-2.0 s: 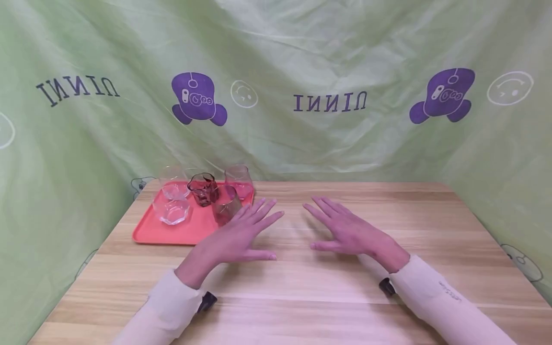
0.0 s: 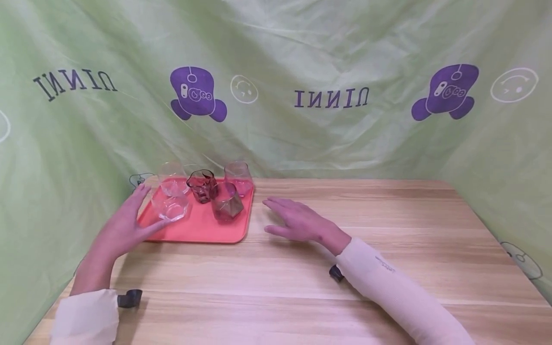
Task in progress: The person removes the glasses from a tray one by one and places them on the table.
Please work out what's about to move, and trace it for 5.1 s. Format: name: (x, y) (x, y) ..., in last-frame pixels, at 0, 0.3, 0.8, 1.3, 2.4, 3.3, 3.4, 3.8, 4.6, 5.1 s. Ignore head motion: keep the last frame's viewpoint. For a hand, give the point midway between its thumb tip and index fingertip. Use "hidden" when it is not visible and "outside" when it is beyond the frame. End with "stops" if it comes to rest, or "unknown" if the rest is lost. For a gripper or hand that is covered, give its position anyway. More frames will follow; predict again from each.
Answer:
red plastic tray: (196, 212) (196, 212) (196, 212) (197, 211) (197, 211) (200, 212) (202, 213) (211, 214) (239, 216) (252, 216)
smoky gray faceted glass: (228, 203) (228, 203) (228, 203) (228, 203) (228, 203) (231, 203) (233, 204) (243, 205) (272, 206) (285, 207)
pale purple faceted glass: (239, 179) (239, 179) (239, 179) (239, 179) (239, 178) (242, 179) (244, 179) (253, 180) (279, 181) (291, 181)
dark brown textured glass: (203, 186) (203, 186) (203, 186) (203, 186) (203, 186) (206, 186) (208, 187) (216, 188) (243, 189) (256, 189)
clear faceted glass: (171, 202) (171, 202) (171, 202) (171, 203) (171, 203) (175, 204) (176, 204) (185, 204) (214, 205) (227, 206)
clear thin-walled glass: (173, 179) (173, 179) (173, 179) (174, 179) (173, 180) (177, 180) (178, 180) (186, 181) (213, 182) (224, 182)
left hand: (155, 204) (151, 209) (151, 216) (147, 211) (140, 216) (149, 217) (150, 217) (159, 218) (186, 220) (199, 222)
right hand: (264, 216) (259, 216) (251, 215) (244, 215) (242, 218) (247, 220) (249, 220) (259, 222) (287, 223) (301, 223)

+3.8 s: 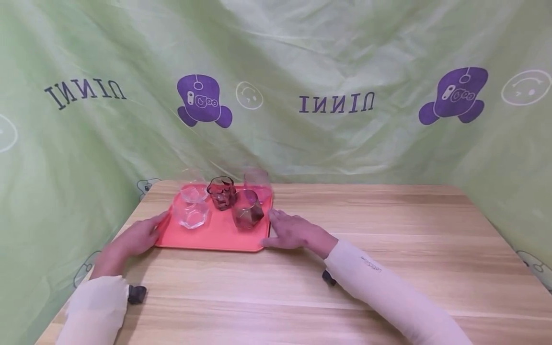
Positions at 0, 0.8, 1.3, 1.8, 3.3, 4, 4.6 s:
red plastic tray: (216, 218) (244, 221) (258, 221) (270, 221) (275, 219) stops
smoky gray faceted glass: (248, 210) (276, 211) (290, 211) (302, 212) (309, 209) stops
pale purple faceted glass: (258, 185) (284, 186) (296, 186) (307, 186) (312, 184) stops
dark brown textured glass: (222, 193) (248, 194) (261, 194) (272, 194) (278, 192) stops
clear faceted glass: (191, 209) (219, 210) (232, 210) (245, 210) (252, 208) stops
clear thin-walled glass: (192, 186) (218, 187) (229, 187) (241, 187) (247, 185) stops
left hand: (166, 223) (192, 225) (204, 226) (216, 227) (224, 228) (228, 230) (230, 231)
right hand: (264, 227) (292, 228) (307, 228) (320, 227) (328, 227) (320, 208) (314, 207)

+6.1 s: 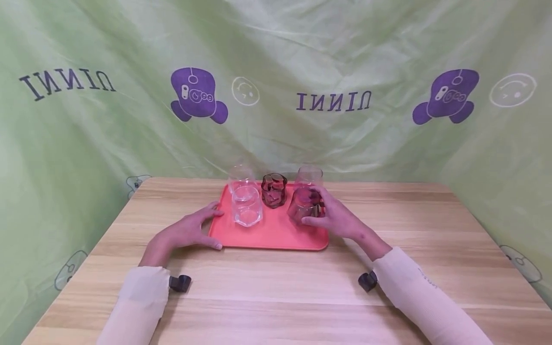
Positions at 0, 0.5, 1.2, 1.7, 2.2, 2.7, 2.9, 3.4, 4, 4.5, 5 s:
smoky gray faceted glass: (304, 207) (304, 207) (312, 204) (338, 198) (369, 195) (396, 190) (405, 189) (420, 188) (430, 190) stops
right hand: (304, 204) (303, 204) (312, 202) (341, 195) (373, 192) (402, 187) (408, 186) (427, 183) (444, 185) stops

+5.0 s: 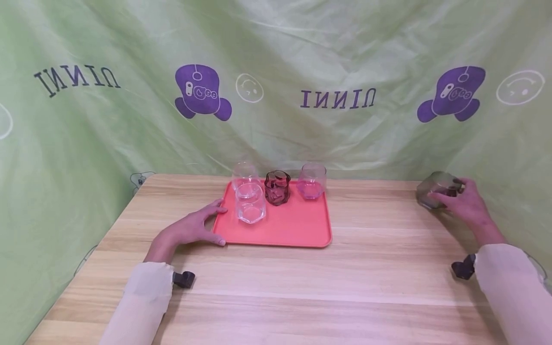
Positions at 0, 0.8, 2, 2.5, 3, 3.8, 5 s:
right hand: (451, 186) (451, 180) (356, 174) (328, 177) (317, 175) (312, 176) (311, 175)

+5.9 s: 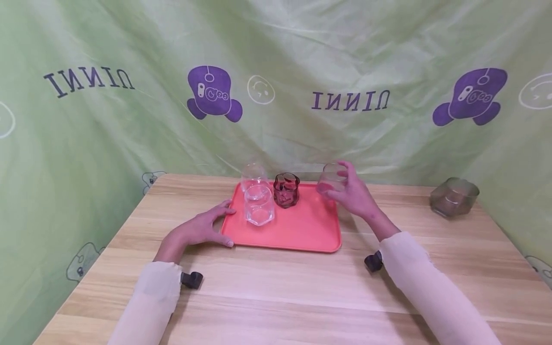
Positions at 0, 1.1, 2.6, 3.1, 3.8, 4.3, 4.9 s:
pale purple faceted glass: (333, 181) (388, 190) (417, 197) stops
right hand: (332, 177) (390, 184) (422, 188) (423, 188) (423, 189) (422, 183) (405, 178)

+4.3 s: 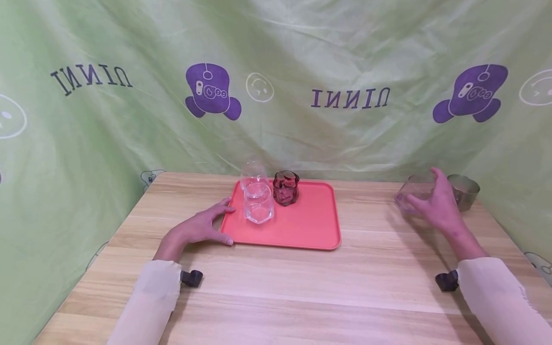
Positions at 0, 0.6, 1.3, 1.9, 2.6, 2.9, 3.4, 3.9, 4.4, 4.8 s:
right hand: (422, 181) (405, 175) (359, 175) (319, 180) (296, 183) (292, 183) (287, 183) stops

